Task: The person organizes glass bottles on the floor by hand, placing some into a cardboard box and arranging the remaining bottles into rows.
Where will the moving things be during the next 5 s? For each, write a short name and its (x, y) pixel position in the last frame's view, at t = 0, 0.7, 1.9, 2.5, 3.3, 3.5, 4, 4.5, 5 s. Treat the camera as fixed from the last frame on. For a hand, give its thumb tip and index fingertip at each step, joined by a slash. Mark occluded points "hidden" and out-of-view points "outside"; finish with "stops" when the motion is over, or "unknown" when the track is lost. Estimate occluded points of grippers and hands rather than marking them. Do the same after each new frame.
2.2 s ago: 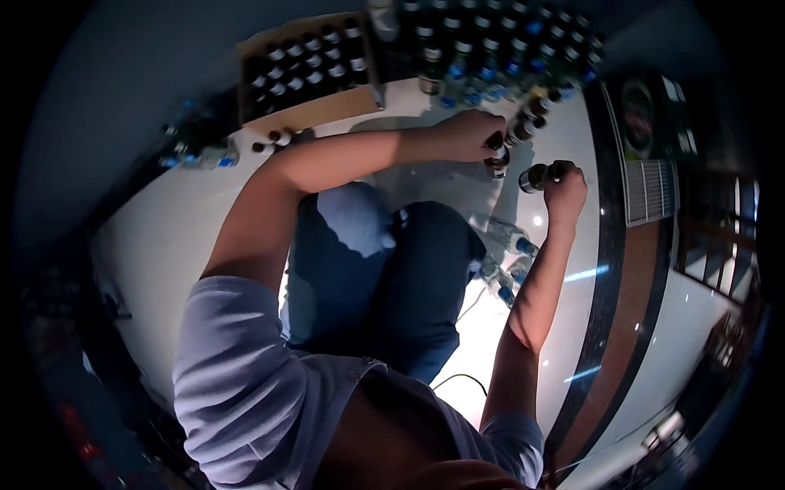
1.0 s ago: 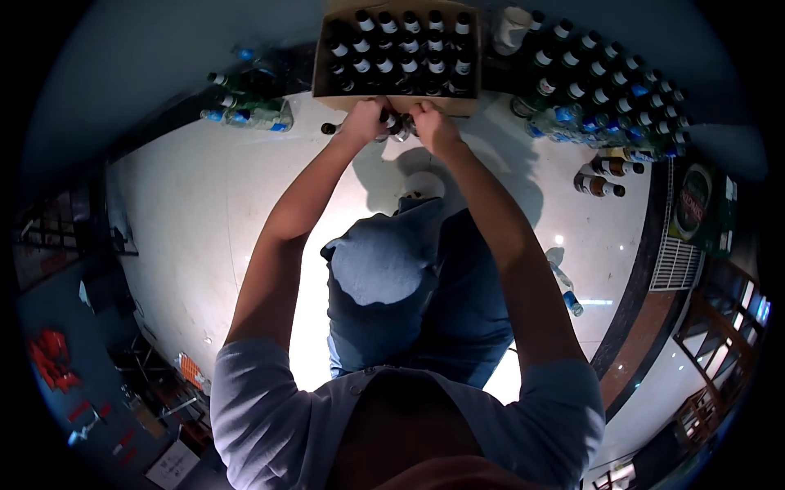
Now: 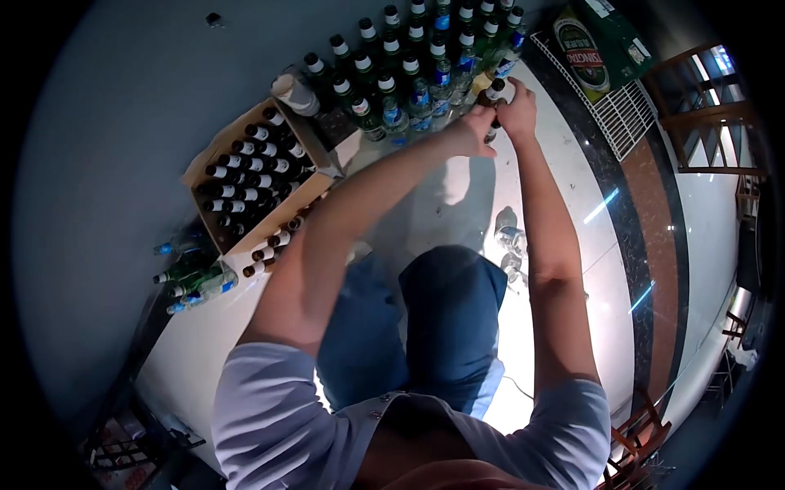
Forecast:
brown beer bottle: (489, 127) (390, 170) (318, 209) (311, 208) stops
brown beer bottle: (497, 93) (452, 129) (334, 196) (332, 190) (332, 190) (332, 190) (332, 190) (332, 190) hidden
clear bottle with blue label: (194, 298) (194, 298) (194, 298) (194, 298) (188, 295) (192, 296) (205, 314) (196, 315) hidden
left hand: (492, 152)/(492, 118) (372, 181)/(374, 165) (301, 232)/(287, 214) (198, 346)/(180, 358) (177, 304)/(170, 303) (177, 303)/(178, 304) (191, 323)/(189, 321) (185, 327)/(174, 319) (194, 318)/(182, 312)
right hand: (503, 96)/(510, 80) (449, 128)/(448, 113) (332, 205)/(319, 190) (232, 292)/(211, 282) (172, 302)/(172, 293) (192, 309)/(186, 301) (192, 321)/(185, 313) (193, 316)/(185, 310) (167, 301)/(149, 288)

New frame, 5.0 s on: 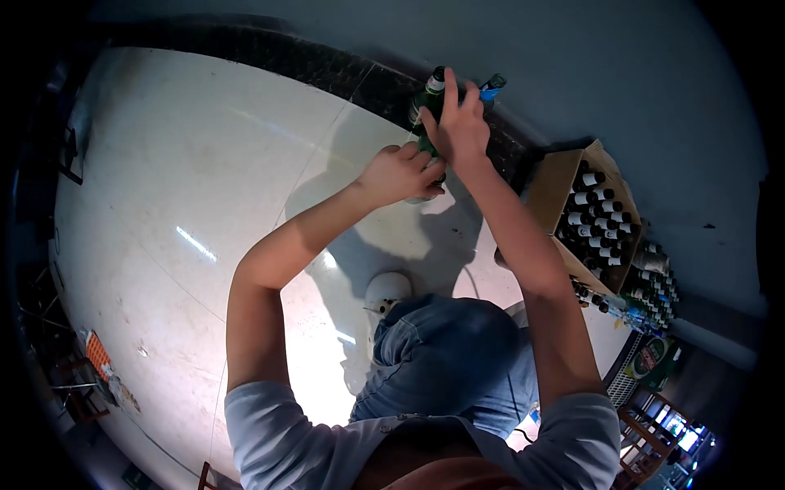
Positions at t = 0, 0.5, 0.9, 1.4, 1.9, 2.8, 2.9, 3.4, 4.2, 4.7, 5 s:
clear bottle with blue label: hidden hidden hidden (377, 234) (579, 407) (627, 356) (622, 351) hidden hidden hidden (604, 332)
clear bottle with blue label: (427, 187) (418, 190) (398, 195) (392, 209) (572, 347) (626, 342) (621, 338) (618, 328) (614, 327) (609, 320) (606, 316)
green beer bottle: (428, 141) (426, 146) (424, 155) (474, 195) (638, 375) (618, 380) (617, 373) (625, 351) (623, 341) (625, 340) (624, 347)
green beer bottle: (428, 100) (418, 112) (419, 122) (453, 172) (662, 366) (639, 372) (639, 365) (649, 336) stops
left hand: (434, 189)/(439, 163) (413, 195)/(398, 184) (397, 198)/(380, 190) (410, 229)/(388, 209) (633, 406)/(647, 402) (646, 364)/(654, 359) (641, 360)/(649, 354) (640, 349)/(648, 340) (636, 347)/(644, 339) (630, 342)/(637, 332) (627, 338)/(635, 329)
right hand: (427, 112)/(454, 73) (427, 90)/(442, 79) (412, 112)/(432, 107) (469, 161)/(493, 152) (685, 383)/(689, 370) (654, 374)/(653, 378) (653, 368)/(652, 372) (659, 339)/(661, 340) (657, 328)/(658, 331) (657, 330)/(661, 332) (649, 344)/(652, 346)

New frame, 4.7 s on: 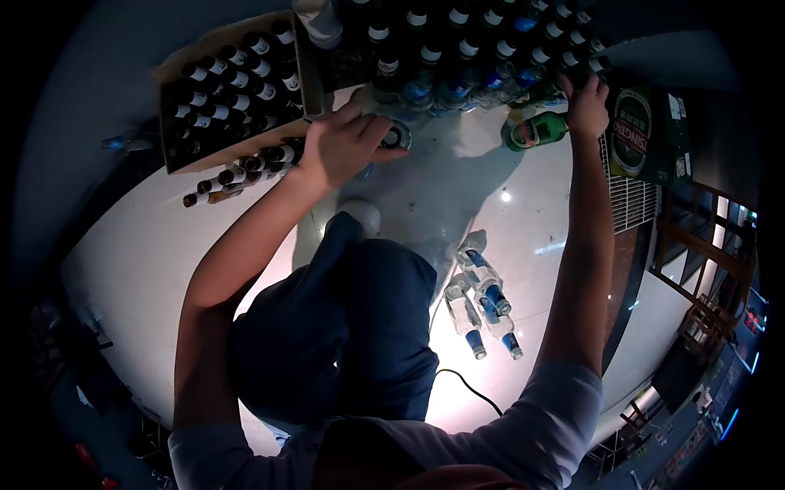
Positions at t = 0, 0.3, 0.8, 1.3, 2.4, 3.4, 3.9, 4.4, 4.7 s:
clear bottle with blue label: hidden (362, 167) (367, 162) hidden hidden (409, 121) (409, 136) hidden hidden
clear bottle with blue label: (394, 136) (390, 134) (393, 134) (391, 133) (391, 131) (436, 107) (437, 117) (432, 148) (434, 150)
green beer bottle: (537, 130) (522, 144) (456, 169) (453, 168) (465, 171) stops
clear bottle with blue label: hidden hidden hidden hidden (472, 136) (519, 165) (516, 158) (508, 157) (508, 157)
clear bottle with blue label: hidden hidden hidden hidden (450, 114) (506, 141) (502, 135) (496, 133) (496, 133)
left hand: (399, 151)/(378, 128) (395, 148)/(377, 126) (394, 149)/(381, 128) (392, 147)/(374, 129) (390, 147)/(372, 130) (453, 100)/(443, 75) (448, 126)/(439, 104) (440, 162)/(432, 143) (447, 164)/(436, 144)
right hand: (561, 78)/(580, 78) (535, 112)/(548, 111) (457, 155)/(464, 154) (456, 159)/(464, 150) (472, 119)/(476, 97) (527, 148)/(547, 136) (523, 139)/(542, 128) (517, 137)/(537, 128) (521, 132)/(538, 123)

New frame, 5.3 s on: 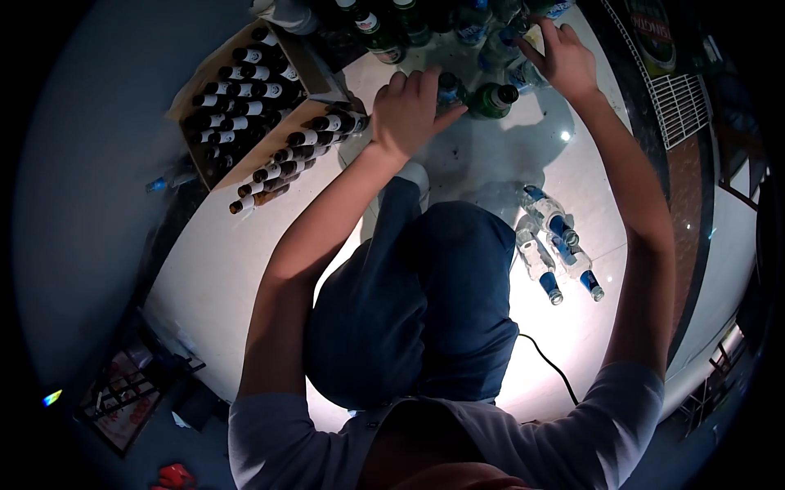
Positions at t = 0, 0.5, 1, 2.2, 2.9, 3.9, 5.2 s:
green beer bottle: (491, 100) (491, 100) (491, 100) (491, 100) (491, 100) (497, 72) (521, 96)
clear bottle with blue label: (169, 183) (169, 183) (169, 183) (113, 251) (360, 26) (372, 5) outside
left hand: (459, 108)/(434, 70) (388, 137)/(344, 82) (152, 233)/(127, 238) (101, 277)/(95, 263) (297, 77)/(284, 61) (372, 44)/(362, 32) (419, 33)/(408, 18)
right hand: (521, 38)/(533, 19) (522, 12)/outside (258, 22)/(242, 5) (310, 451)/(305, 439) (516, 132)/(511, 83) (524, 73)/(515, 53) (563, 113)/(549, 84)

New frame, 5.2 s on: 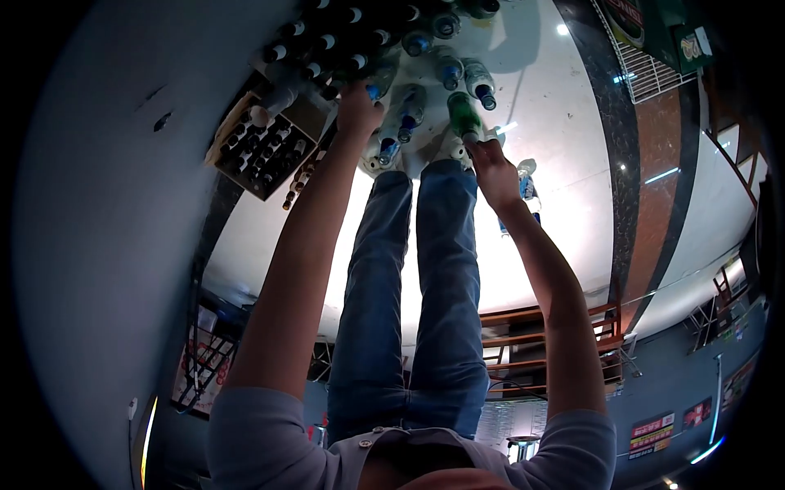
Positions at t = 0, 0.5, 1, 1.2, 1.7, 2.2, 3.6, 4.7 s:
green beer bottle: (464, 116) (521, 125) (522, 82) (495, 58) (462, 27) (458, 23) hidden hidden
clear bottle with blue label: (380, 80) hidden hidden hidden (354, 92) (354, 92) hidden hidden
clear bottle with blue label: (417, 42) (447, 18) (460, 33) (440, 65) (386, 136) (389, 87) (369, 89) (358, 100)
clear bottle with blue label: (445, 24) (445, 24) (445, 24) (445, 24) (445, 24) (445, 24) (379, 74) (371, 84)
left hand: (377, 100)/(367, 84) (459, 39)/(462, 16) (452, 55)/(452, 43) (419, 122)/(419, 99) (371, 197)/(362, 183) (386, 113)/(377, 105) (366, 113)/(357, 99) (358, 119)/(348, 107)
right hand: (479, 158)/(468, 141) (530, 166)/(526, 149) (541, 121)/(536, 101) (517, 92)/(508, 74) (475, 43)/(459, 29) (467, 35)/(450, 22) (386, 92)/(380, 77) (378, 103)/(370, 88)

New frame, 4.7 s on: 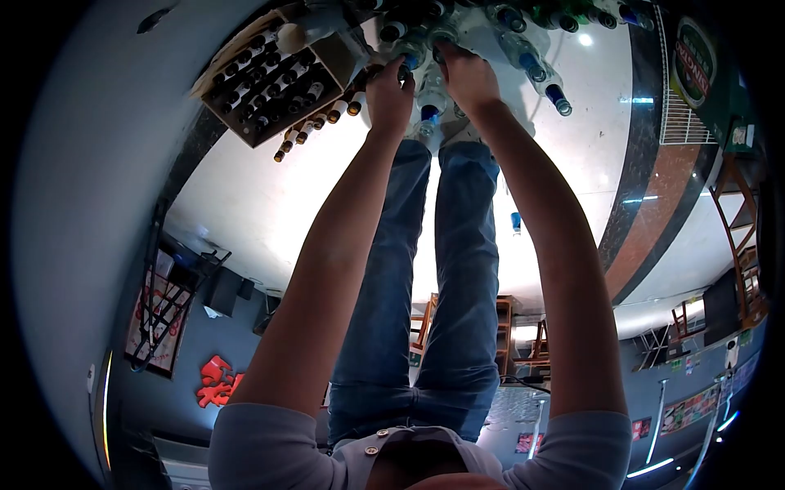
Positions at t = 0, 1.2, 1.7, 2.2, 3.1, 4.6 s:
clear bottle with blue label: (430, 100) (430, 100) (430, 100) (430, 100) (418, 79) hidden
clear bottle with blue label: (461, 92) (461, 92) (461, 92) (461, 92) (458, 76) hidden
clear bottle with blue label: (522, 55) (529, 57) (509, 47) (481, 27) (480, 30) hidden
left hand: (410, 75)/(402, 58) (526, 42)/(532, 24) (509, 32)/(518, 14) (407, 121)/(421, 86) (419, 108)/(412, 92) (553, 107)/(563, 103)
right hand: (442, 64)/(439, 45) (531, 81)/(530, 64) (504, 74)/(505, 56) (481, 47)/(482, 31) (448, 97)/(457, 105) (528, 200)/(534, 188)

